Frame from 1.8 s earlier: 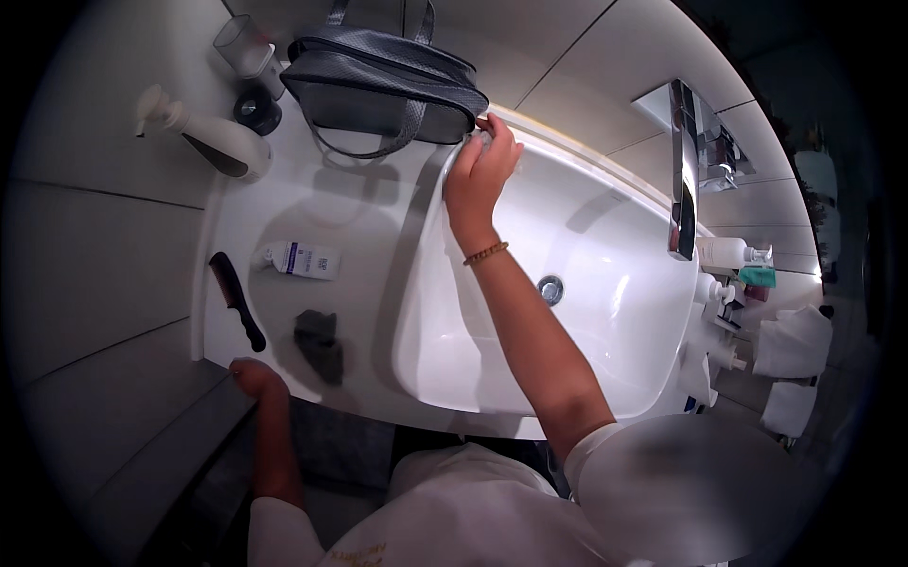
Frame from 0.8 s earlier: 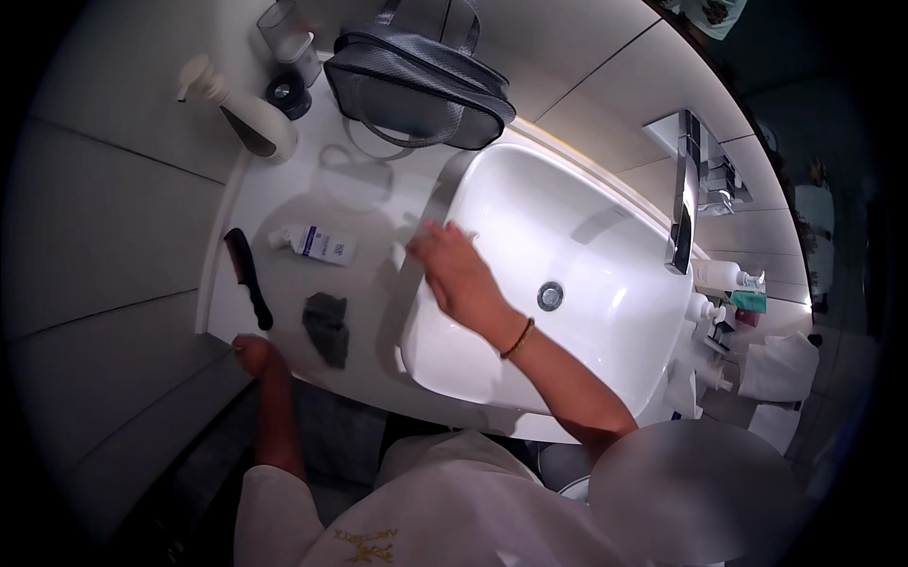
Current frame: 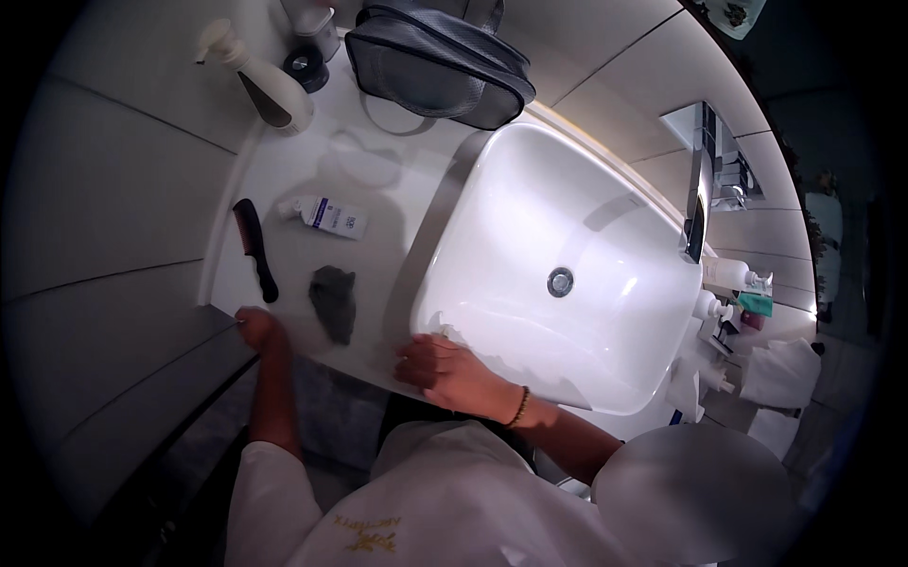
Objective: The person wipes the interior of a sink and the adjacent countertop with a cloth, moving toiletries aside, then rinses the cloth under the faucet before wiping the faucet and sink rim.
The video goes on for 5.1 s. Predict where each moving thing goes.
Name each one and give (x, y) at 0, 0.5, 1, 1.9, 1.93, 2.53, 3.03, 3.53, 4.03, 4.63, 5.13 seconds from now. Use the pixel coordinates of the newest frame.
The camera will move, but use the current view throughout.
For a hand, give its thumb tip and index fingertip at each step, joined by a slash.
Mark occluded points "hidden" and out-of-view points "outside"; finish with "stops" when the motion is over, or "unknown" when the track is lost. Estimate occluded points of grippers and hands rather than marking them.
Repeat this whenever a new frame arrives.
light crumpled wiping cloth: (438, 336) (544, 379) (618, 395) (485, 413) (473, 402) (345, 351) (261, 306) (264, 311) (296, 373) (287, 280) (276, 218)
dark red-brown comb: (255, 248) (255, 248) (255, 248) (255, 248) (255, 248) (255, 248) (255, 248) (255, 248) (256, 240) (211, 259) (182, 298)
left hand: (243, 306)/(238, 314) (236, 301)/(250, 312) (247, 293)/(246, 300) (243, 286)/(254, 294) (240, 289)/(251, 296) (263, 329)/(260, 323) (281, 379)/(282, 376) (269, 394)/(269, 389) (285, 271)/(261, 265) (227, 291)/(226, 292) (203, 346)/(202, 342)
right hand: (436, 383)/(411, 375) (549, 406)/(535, 402) (617, 413)/(608, 410) (493, 428)/(491, 415) (482, 417)/(478, 404) (339, 363)/(320, 342) (244, 316)/(230, 296) (249, 318)/(233, 296) (310, 387)/(292, 365) (281, 292)/(265, 267) (250, 236)/(250, 207)

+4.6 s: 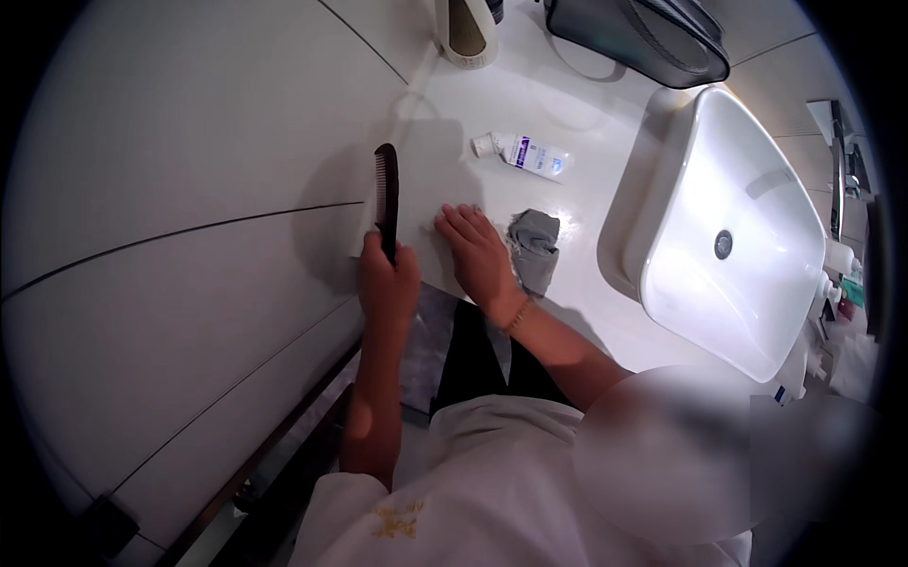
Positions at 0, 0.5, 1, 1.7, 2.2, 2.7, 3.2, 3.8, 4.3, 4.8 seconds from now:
light crumpled wiping cloth: (468, 227) (446, 161) (452, 179) (458, 258) (480, 259) (482, 264) (500, 292) (596, 218) (578, 201) (620, 102)
dark red-brown comb: (387, 201) (362, 246) (344, 246) (381, 226) (430, 171) (433, 174) (434, 184) stops
left hand: (397, 239)/(392, 240) (373, 303)/(371, 299) (359, 306)/(357, 304) (396, 269)/(386, 260) (438, 197)/(421, 193) (438, 201)/(422, 194) (399, 248)/(390, 249) (434, 271)/(452, 267) (423, 273)/(416, 282) (423, 280)/(421, 291)
right hand: (459, 240)/(442, 212) (413, 180)/(413, 148) (422, 196)/(415, 161) (459, 269)/(453, 234) (469, 265)/(467, 231) (465, 273)/(465, 241) (490, 310)/(481, 279) (597, 237)/(612, 208) (579, 218)/(596, 189) (614, 113)/(634, 93)

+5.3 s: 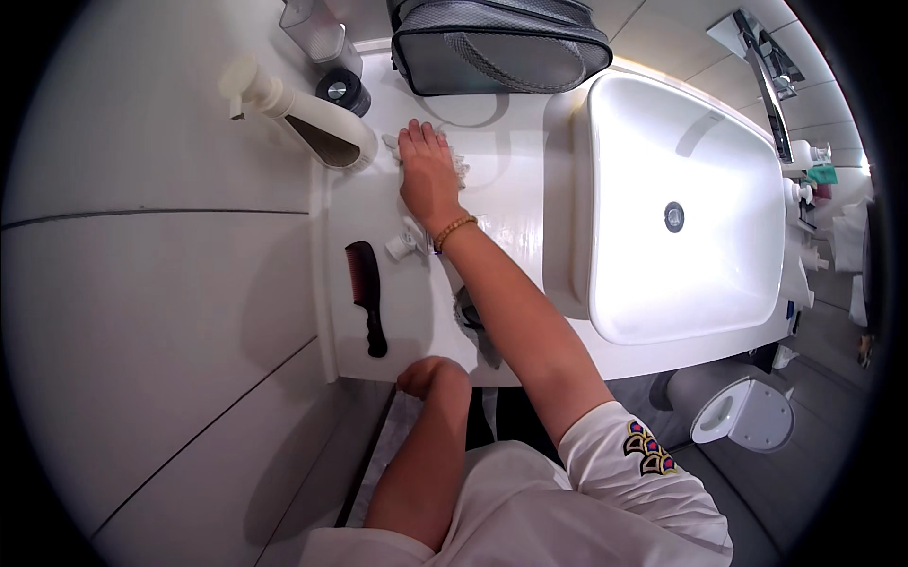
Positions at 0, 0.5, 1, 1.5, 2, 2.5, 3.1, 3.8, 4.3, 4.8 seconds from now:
light crumpled wiping cloth: (430, 150) (526, 116) (519, 214) (560, 334) (627, 325) (605, 323) (672, 331) (667, 338) (740, 322) (678, 336)
left hand: (409, 374)/(406, 383) (413, 374)/(408, 384) (403, 365)/(402, 372) (414, 379)/(405, 376) (393, 374)/(384, 373) (392, 372)/(383, 372) (398, 368)/(382, 364) (359, 310)/(361, 317) (402, 325)/(417, 318) (534, 359)/(513, 360)
right hand: (418, 155)/(409, 127) (518, 130)/(529, 101) (520, 230)/(520, 200) (557, 347)/(549, 322) (615, 329)/(623, 307) (595, 330)/(611, 308) (664, 336)/(677, 321) (662, 341)/(667, 334) (736, 328)/(742, 318) (677, 344)/(678, 333)

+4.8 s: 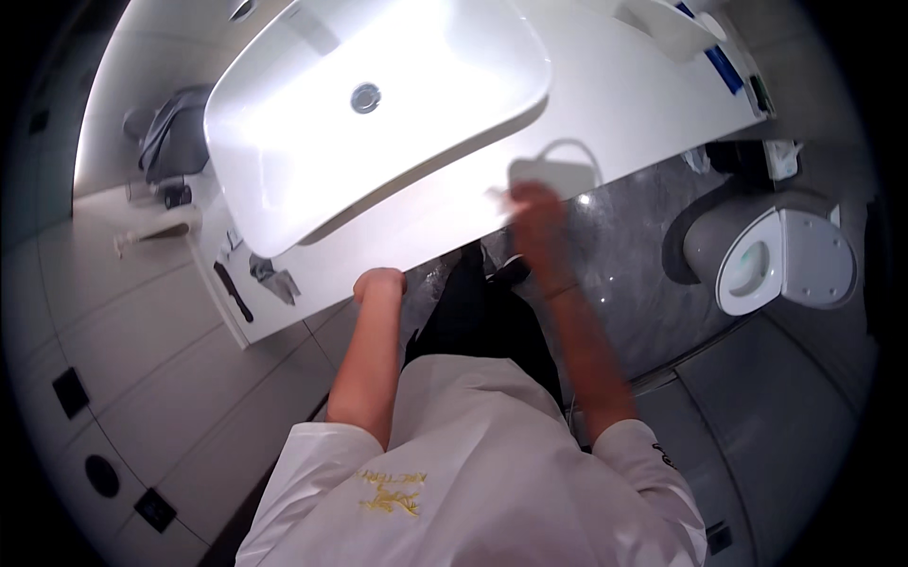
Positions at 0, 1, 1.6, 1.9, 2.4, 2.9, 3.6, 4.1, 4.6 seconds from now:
light crumpled wiping cloth: (511, 200) (482, 204) (547, 175) (583, 92) (659, 97) (327, 44) (339, 50) (339, 49) (351, 64)
left hand: (396, 286)/(384, 293) (390, 287)/(401, 286) (372, 292)/(379, 273) (420, 285)/(425, 281) outside outside outside stops
right hand: (516, 209)/(509, 196) (485, 220)/(461, 211) (554, 185)/(532, 173) (582, 113)/(566, 94) (664, 84)/(670, 72) (313, 17)/(305, 24) (333, 33)/(327, 25) (331, 34)/(328, 38) (345, 52)/(343, 48)

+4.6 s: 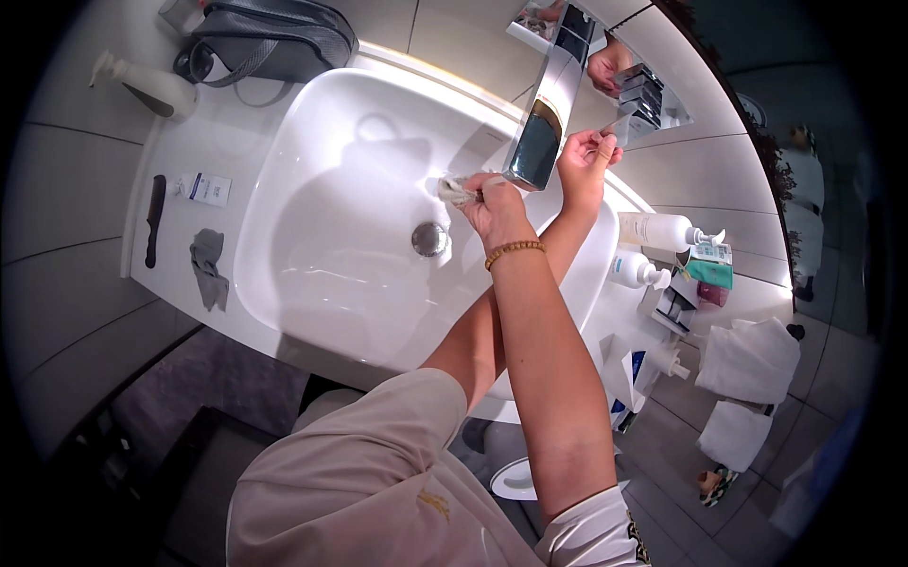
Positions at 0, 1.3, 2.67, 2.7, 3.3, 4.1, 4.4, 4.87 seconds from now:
light crumpled wiping cloth: (460, 190) (466, 172) (502, 230) (503, 233) (483, 219) (462, 241) (453, 240) (450, 238)
left hand: (610, 133)/(599, 131) (600, 137)/(601, 134) (572, 365)/(580, 350) (567, 374)/(575, 358) (434, 408)/(453, 406) (302, 380)/(312, 389) (294, 370)/(303, 378) (297, 369)/(306, 376)
right hand: (469, 177)/(472, 169) (466, 145)/(464, 162) (496, 205)/(500, 205) (495, 208)/(498, 205) (478, 192)/(477, 209) (448, 233)/(457, 236) (439, 236)/(449, 232) (439, 238)/(449, 232)

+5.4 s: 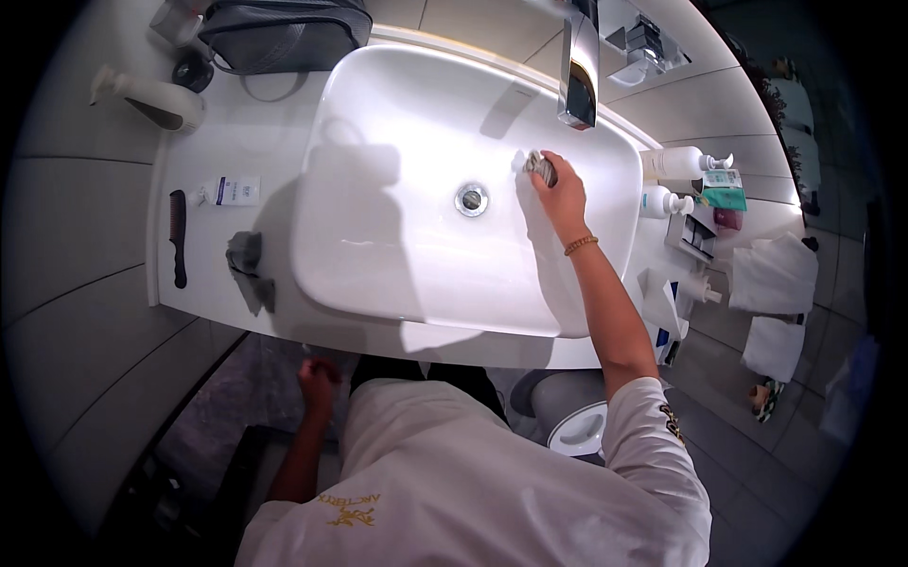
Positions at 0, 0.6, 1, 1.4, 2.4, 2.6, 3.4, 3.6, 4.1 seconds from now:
light crumpled wiping cloth: (542, 169) (501, 250) (517, 272) (562, 215) (550, 304) (420, 269) (402, 140) (376, 208) (572, 145)
left hand: (323, 359)/(330, 360) (327, 329)/(315, 332) (315, 344)/(310, 348) (312, 335)/(304, 341) (309, 325)/(307, 333) (306, 332)/(305, 340) (308, 334)/(306, 344) (314, 333)/(308, 346) (318, 327)/(313, 339)
right hand: (536, 174)/(544, 150) (506, 264)/(489, 251) (530, 285)/(510, 282) (580, 231)/(556, 217) (561, 314)/(535, 305) (439, 282)/(408, 276) (412, 158)/(383, 154) (402, 210)/(373, 220) (579, 165)/(556, 142)

